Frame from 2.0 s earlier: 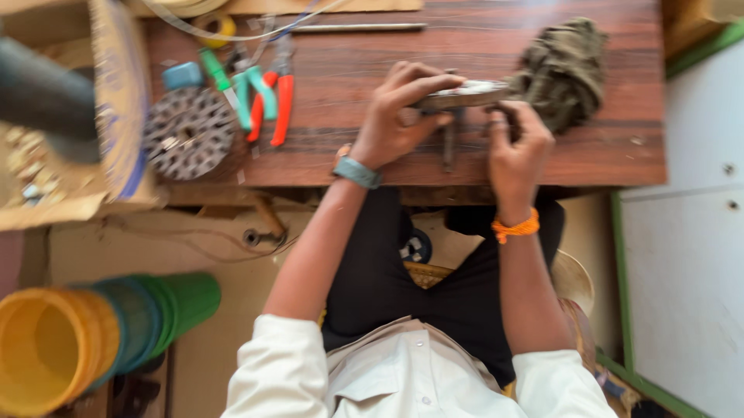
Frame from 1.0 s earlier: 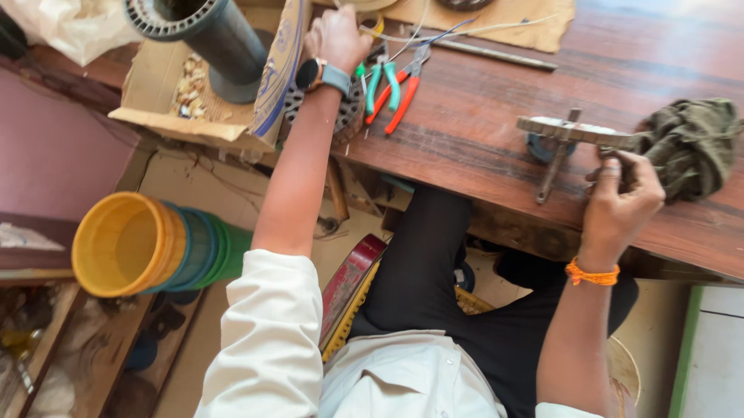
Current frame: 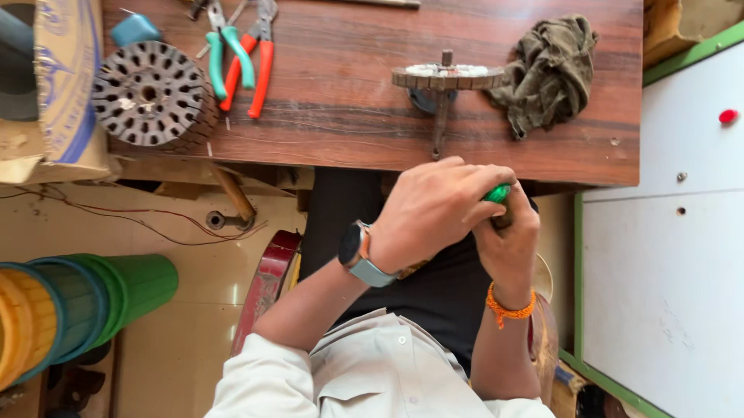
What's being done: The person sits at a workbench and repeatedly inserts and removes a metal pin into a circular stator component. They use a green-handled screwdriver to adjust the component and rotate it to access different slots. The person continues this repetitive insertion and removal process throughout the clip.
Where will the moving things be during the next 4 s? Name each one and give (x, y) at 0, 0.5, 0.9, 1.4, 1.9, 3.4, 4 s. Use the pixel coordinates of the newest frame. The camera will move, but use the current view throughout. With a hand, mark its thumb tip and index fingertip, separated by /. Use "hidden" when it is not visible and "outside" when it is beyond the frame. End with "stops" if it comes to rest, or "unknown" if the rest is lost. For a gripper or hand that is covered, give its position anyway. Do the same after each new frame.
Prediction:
slotted metal stator disc on a shaft: (446, 78) (458, 82) (456, 83) (464, 83) (466, 83) (461, 121) (458, 121)
green-handled screwdriver: (498, 194) (518, 161) (513, 127) (508, 119) (499, 132) (535, 135) (509, 123)
left hand: (499, 207)/(503, 174) (442, 109)/(463, 56) (454, 105)/(462, 48) (461, 103)/(466, 66) (464, 103)/(471, 67) (448, 162)/(447, 78) (445, 157)/(466, 116)
right hand: (467, 202)/(480, 181) (504, 164)/(521, 144) (490, 126)/(508, 114) (484, 115)/(498, 104) (475, 119)/(486, 113) (510, 151)/(539, 120) (485, 136)/(497, 109)

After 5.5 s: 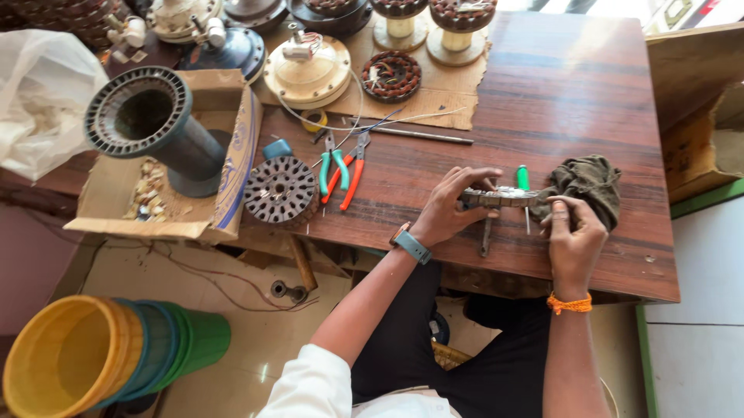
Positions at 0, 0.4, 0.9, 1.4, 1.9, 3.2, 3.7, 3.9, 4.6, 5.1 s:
slotted metal stator disc on a shaft: (498, 197) (485, 189) (453, 185) (472, 193) (491, 190) (498, 188) (499, 191) (500, 191) (491, 198) (492, 201)
left hand: (498, 214)/(500, 173) (480, 221)/(483, 173) (442, 202)/(444, 161) (460, 211)/(464, 168) (490, 203)/(494, 160) (494, 200)/(505, 178) (464, 216)/(464, 145) (468, 217)/(468, 149) (466, 213)/(467, 178) (458, 211)/(467, 182)
right hand: (557, 199)/(548, 197) (544, 188)/(538, 187) (520, 195)/(512, 192) (542, 202)/(532, 202) (561, 198)/(551, 200) (502, 213)/(504, 212) (504, 218)/(509, 211) (504, 221)/(509, 214) (490, 229)/(499, 218) (503, 225)/(506, 218)

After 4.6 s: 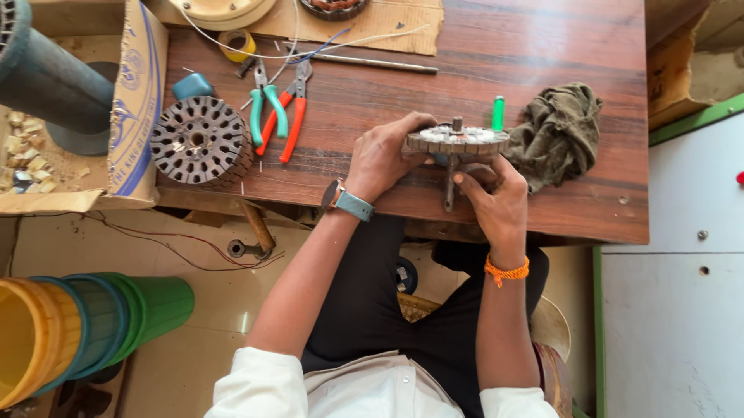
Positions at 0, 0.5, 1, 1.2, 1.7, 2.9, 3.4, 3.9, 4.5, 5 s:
left hand: (430, 158)/(431, 119) (422, 157)/(431, 123) (407, 147)/(420, 116) (406, 148)/(411, 105) (410, 169)/(407, 134) (454, 172)/(448, 166) (452, 170)/(448, 162) (454, 174)/(453, 166) (445, 152)/(443, 148) (452, 144)/(447, 140)
right hand: (456, 175)/(466, 162) (470, 169)/(473, 162) (461, 175)/(461, 166) (458, 176)/(454, 168) (478, 179)/(472, 168) (498, 195)/(501, 172) (468, 182)/(467, 173) (477, 162)/(477, 157) (476, 101)/(477, 97) (489, 94)/(496, 93)

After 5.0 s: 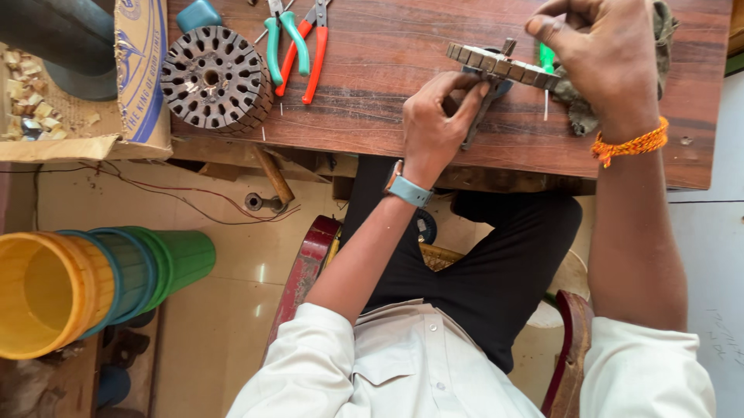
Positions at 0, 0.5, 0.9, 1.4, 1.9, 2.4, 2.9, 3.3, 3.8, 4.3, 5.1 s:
left hand: (484, 83)/(478, 79) (485, 86)/(476, 66) (483, 86)/(501, 50) (484, 89)/(502, 49) (492, 89)/(509, 55) (490, 91)/(507, 57) (475, 88)/(497, 56) (456, 90)/(497, 80) (471, 126)/(476, 117) (484, 89)/(481, 91) (501, 82)/(515, 44)
right hand: (532, 20)/(540, 19) (564, 17)/(567, 21) (573, 29)/(572, 29) (514, 98)/(512, 94) (520, 95)/(520, 92) (500, 130)/(503, 127) (477, 135)/(477, 127) (476, 134)/(473, 123) (497, 143)/(496, 132) (515, 37)/(518, 40) (565, 14)/(563, 12)

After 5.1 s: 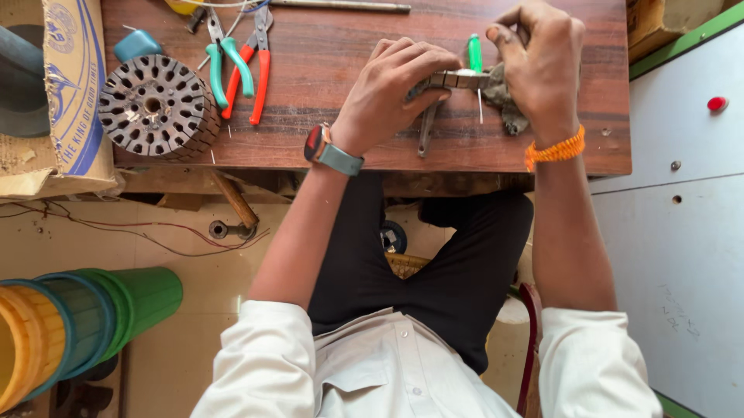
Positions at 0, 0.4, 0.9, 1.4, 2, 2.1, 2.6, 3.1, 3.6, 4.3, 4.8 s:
left hand: (447, 93)/(453, 57) (444, 99)/(451, 69) (443, 104)/(459, 67) (434, 103)/(441, 67) (422, 106)/(431, 73) (421, 110)/(430, 74) (420, 119)/(430, 83) (419, 131)/(442, 114) (423, 118)/(430, 108) (465, 137)/(468, 121) (448, 103)/(448, 96)
right hand: (495, 28)/(494, 26) (465, 84)/(467, 83) (469, 92)/(468, 94) (436, 117)/(436, 113) (428, 123)/(430, 118) (428, 123)/(430, 119) (426, 131)/(427, 121) (434, 131)/(440, 129) (438, 125)/(441, 122) (474, 139)/(477, 135) (485, 60)/(484, 62)

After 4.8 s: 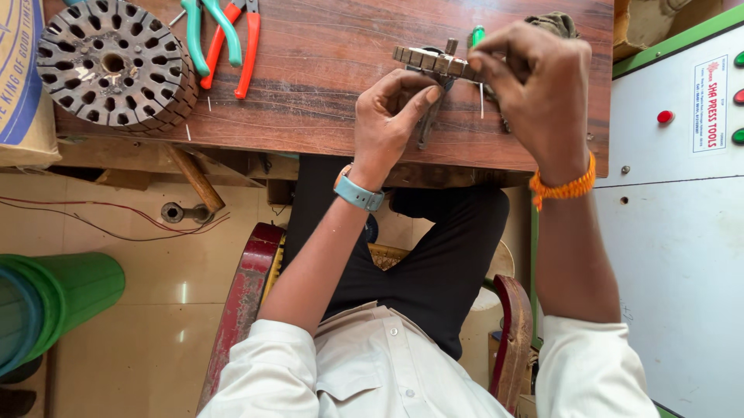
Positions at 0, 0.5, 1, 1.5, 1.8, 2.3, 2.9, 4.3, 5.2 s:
slotted metal stator disc on a shaft: (446, 65) (446, 66) (444, 71) (441, 68) (430, 66) (430, 63) (436, 66) (440, 70) (435, 63)
left hand: (437, 93)/(436, 86) (438, 81)/(429, 74) (438, 88)/(453, 51) (432, 84)/(449, 45) (400, 115)/(432, 103) (423, 96)/(421, 89) (423, 79)/(414, 78) (436, 87)/(447, 56) (424, 100)/(423, 94)
right hand: (480, 53)/(479, 54) (483, 15)/(483, 15) (502, 53)/(506, 45) (431, 116)/(428, 110) (427, 132)/(424, 123) (455, 67)/(461, 67) (475, 16)/(472, 13) (432, 117)/(435, 115) (458, 83)/(461, 83)

